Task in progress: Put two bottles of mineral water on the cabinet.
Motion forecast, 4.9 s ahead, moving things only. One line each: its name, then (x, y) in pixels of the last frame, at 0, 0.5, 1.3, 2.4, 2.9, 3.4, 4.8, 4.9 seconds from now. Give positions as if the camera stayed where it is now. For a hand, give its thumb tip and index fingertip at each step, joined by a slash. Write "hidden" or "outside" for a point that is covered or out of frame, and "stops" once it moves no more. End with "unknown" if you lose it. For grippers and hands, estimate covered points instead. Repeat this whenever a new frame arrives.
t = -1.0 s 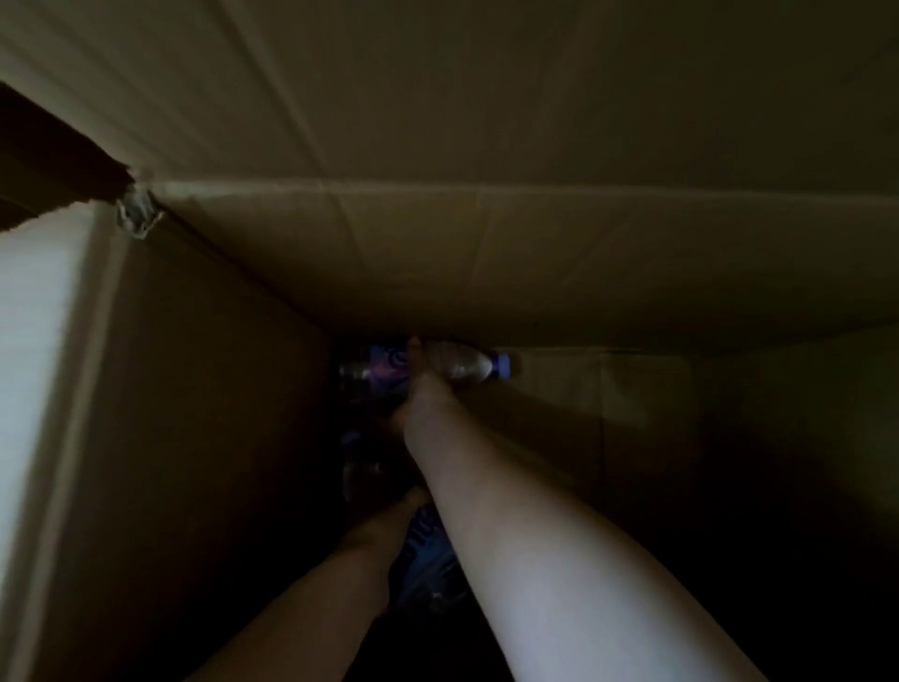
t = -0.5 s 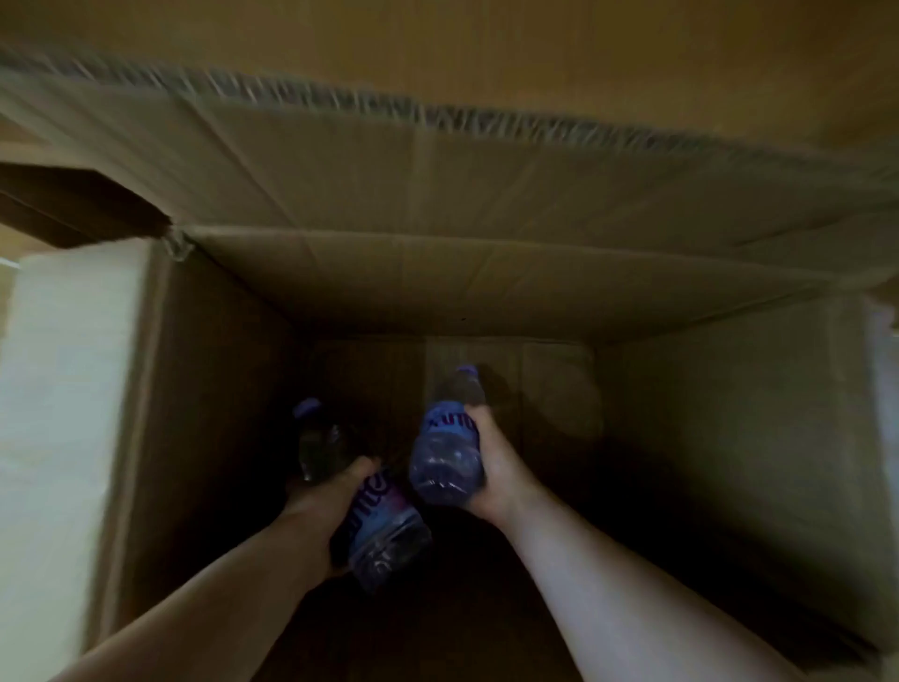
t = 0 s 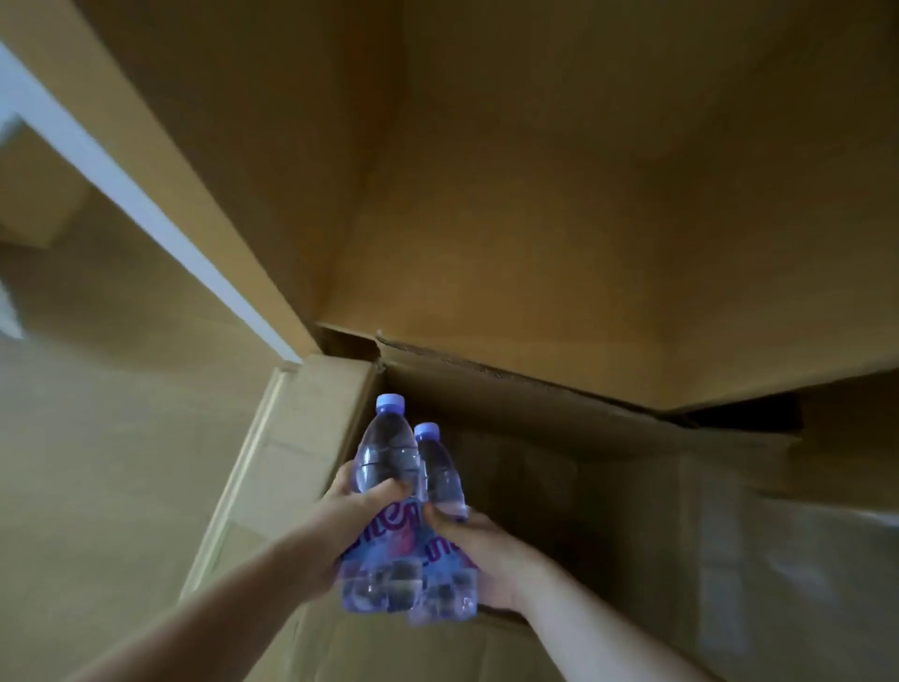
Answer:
clear water bottle with purple cap: (384, 509) outside hidden hidden hidden hidden hidden hidden
clear water bottle with purple cap: (441, 527) (55, 555) hidden hidden hidden hidden hidden hidden
left hand: (410, 493)/(397, 467) outside unknown
right hand: (410, 520)/(406, 526) outside/(70, 525) unknown

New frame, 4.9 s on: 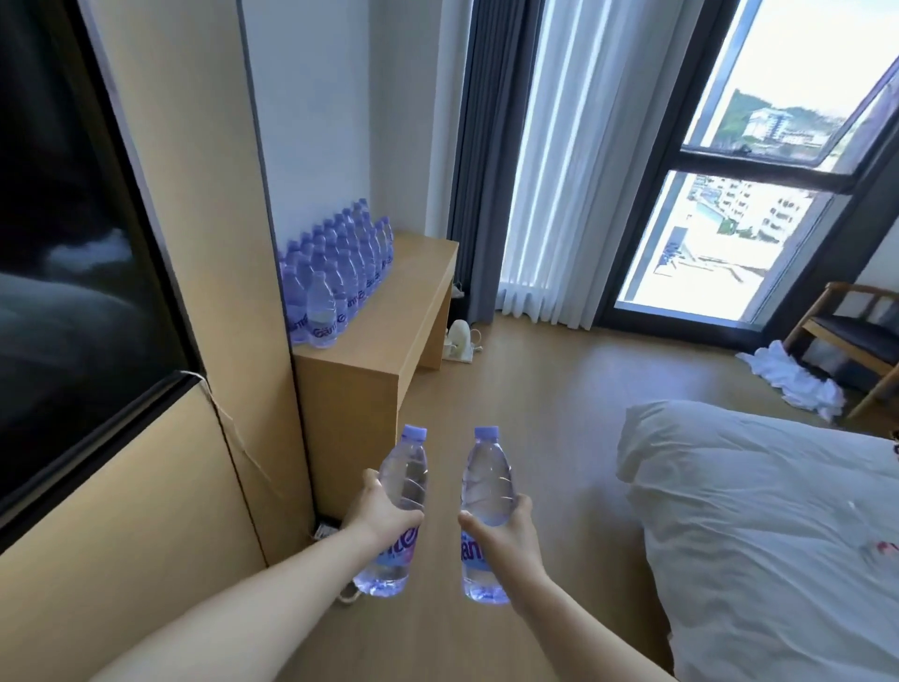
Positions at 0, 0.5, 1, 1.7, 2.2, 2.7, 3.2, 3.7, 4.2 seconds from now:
clear water bottle with purple cap: (398, 513) (432, 382) (428, 312) (426, 261) (419, 240) (394, 234) (375, 238) (370, 243) (375, 235)
clear water bottle with purple cap: (486, 516) (487, 376) (463, 301) (447, 256) (427, 240) (402, 228) (385, 229) stops
left hand: (423, 512)/(387, 485) (452, 380)/(424, 369) (441, 307)/(422, 303) (435, 255)/(416, 252) (427, 236)/(410, 238) (400, 237)/(399, 236) (382, 239)/(378, 240) (379, 244)/(366, 246) (384, 240)/(376, 235)
right hand: (460, 517)/(493, 504) (474, 370)/(482, 375) (459, 299)/(457, 301) (446, 256)/(446, 254) (430, 242)/(422, 238) (404, 231)/(400, 230) (388, 231)/(385, 232) (388, 233)/(378, 231) (389, 235)/(385, 235)

